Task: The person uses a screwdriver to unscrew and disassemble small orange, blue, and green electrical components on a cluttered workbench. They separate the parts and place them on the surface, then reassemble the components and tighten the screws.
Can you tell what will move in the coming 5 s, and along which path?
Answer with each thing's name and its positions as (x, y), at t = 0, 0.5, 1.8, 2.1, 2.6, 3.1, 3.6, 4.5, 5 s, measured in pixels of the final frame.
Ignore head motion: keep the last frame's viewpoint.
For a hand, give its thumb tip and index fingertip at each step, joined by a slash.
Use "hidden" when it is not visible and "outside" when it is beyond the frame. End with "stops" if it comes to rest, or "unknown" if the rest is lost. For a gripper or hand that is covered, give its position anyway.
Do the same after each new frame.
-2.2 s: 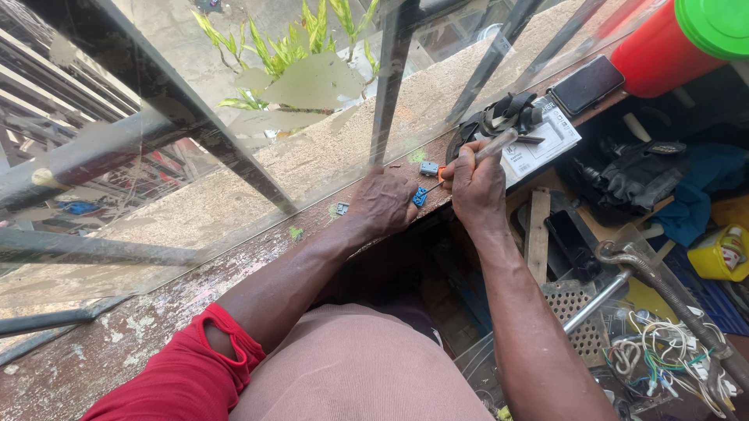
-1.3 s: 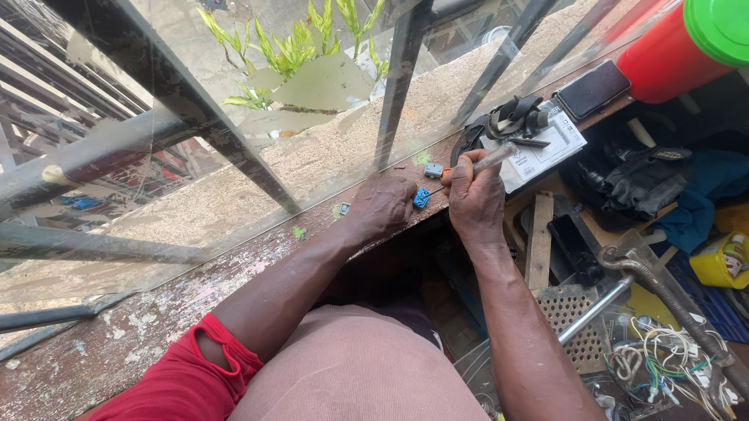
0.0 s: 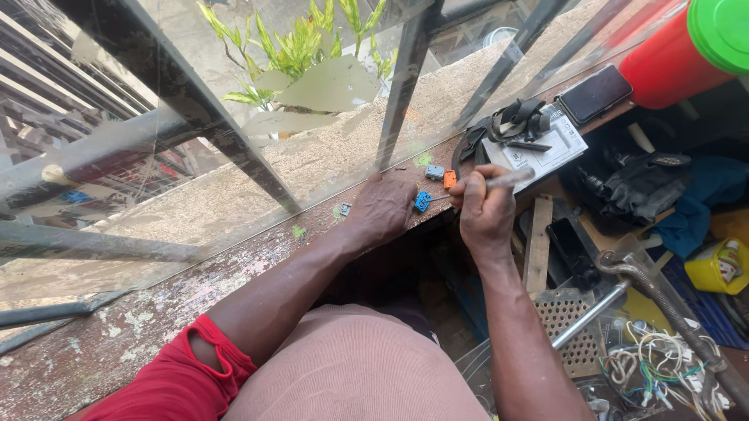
clear-handled screwdriver: (485, 185) (497, 212) (486, 161) (479, 179) (472, 187) (469, 189) (497, 182) (476, 191) (474, 187)
left hand: (411, 198)/(406, 201) (410, 205)/(413, 200) (406, 189)/(398, 193) (398, 190)/(393, 190) (391, 184)/(383, 194) (414, 207)/(425, 193) (419, 212)/(408, 186) (416, 204)/(409, 194) (417, 205)/(408, 194)
right hand: (476, 176)/(477, 171) (499, 202)/(502, 196) (470, 151)/(473, 150) (466, 170)/(464, 170) (461, 179)/(458, 171) (456, 188)/(457, 175) (485, 172)/(482, 169) (463, 185)/(459, 181) (462, 180)/(458, 178)

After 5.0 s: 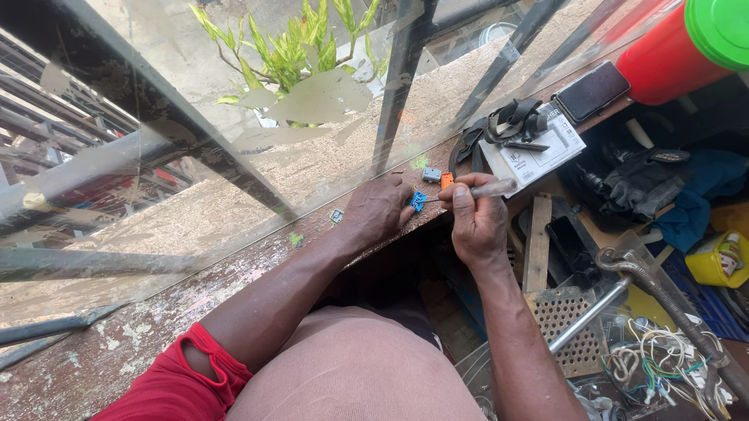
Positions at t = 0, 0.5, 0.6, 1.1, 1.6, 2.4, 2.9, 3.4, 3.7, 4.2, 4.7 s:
clear-handled screwdriver: (474, 192) (462, 163) (467, 163) (469, 165) (470, 177) (468, 176) (469, 175) (471, 177) (469, 178) stops
blue electrical component: (418, 201) (418, 199) (417, 199) (415, 194) (415, 189) (415, 190) (415, 188) (416, 187) (413, 187) (415, 191) (413, 193)
left hand: (416, 210)/(407, 199) (416, 205)/(405, 203) (413, 203)/(403, 204) (412, 208)/(398, 200) (408, 193)/(396, 196) (402, 205)/(389, 198) (412, 194)/(394, 204) (410, 190)/(402, 196) (408, 195)/(398, 195) (419, 200)/(402, 192) (418, 201)/(405, 198)
right hand: (461, 185)/(458, 183) (446, 165)/(448, 163) (448, 159)/(449, 160) (449, 161)/(454, 163) (447, 165)/(453, 168) (445, 165)/(452, 167) (447, 165)/(453, 166) (450, 165)/(455, 168) (448, 166)/(455, 168) (438, 167)/(446, 170) (447, 169)/(451, 175)

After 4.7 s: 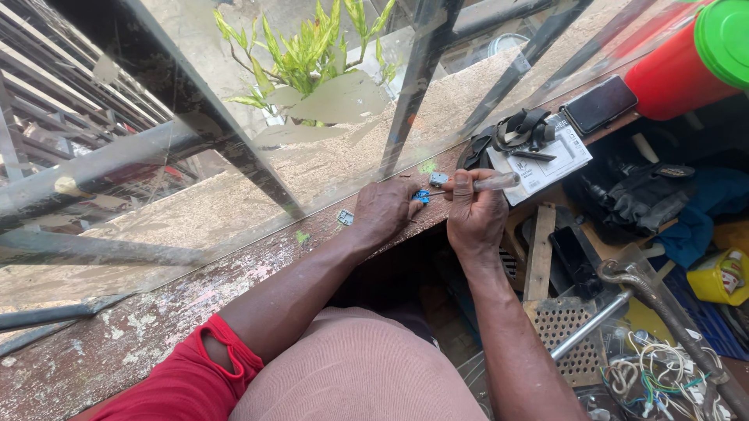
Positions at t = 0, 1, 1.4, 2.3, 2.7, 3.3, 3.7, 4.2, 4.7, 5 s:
clear-handled screwdriver: (475, 186) (469, 182) (465, 183) (468, 187) (468, 188) (458, 172) (460, 173) (461, 169) (471, 158) (469, 166)
right hand: (458, 174)/(461, 180) (447, 174)/(454, 174) (443, 178)/(451, 177) (445, 181)/(453, 181) (445, 182)/(452, 181) (434, 170)/(444, 171) (435, 166)/(441, 167) (435, 162)/(442, 168) (449, 147)/(449, 155) (449, 156)/(450, 163)

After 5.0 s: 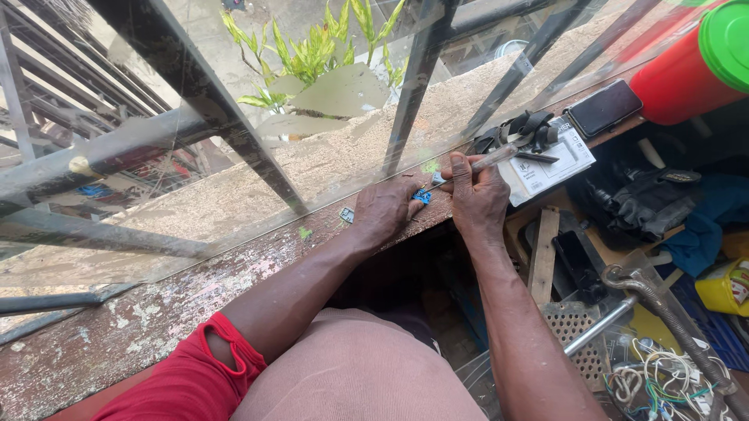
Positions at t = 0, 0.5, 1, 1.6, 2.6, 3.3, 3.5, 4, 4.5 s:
clear-handled screwdriver: (474, 167) (472, 170) (474, 173) (510, 191) (423, 228) (438, 221) (480, 221) (495, 217) (455, 214)
blue electrical component: (421, 196) (419, 195) (421, 200) (420, 200) (395, 210) (379, 210) (367, 211) (338, 215) (338, 215)
green electrical component: hidden hidden hidden hidden (381, 210) (363, 219) (360, 217) (351, 213) (351, 213)
left hand: (427, 205)/(413, 198) (416, 200)/(403, 202) (408, 203)/(393, 208) (415, 206)/(410, 198) (379, 229)/(365, 200) (374, 229)/(365, 213) (412, 213)/(410, 193) (446, 174)/(441, 179) (420, 185)/(434, 180)
right hand: (455, 157)/(456, 164) (452, 159)/(454, 167) (452, 165)/(455, 173) (493, 167)/(488, 171) (402, 210)/(403, 210) (422, 200)/(427, 217) (470, 196)/(466, 209) (490, 195)/(481, 201) (445, 201)/(441, 195)

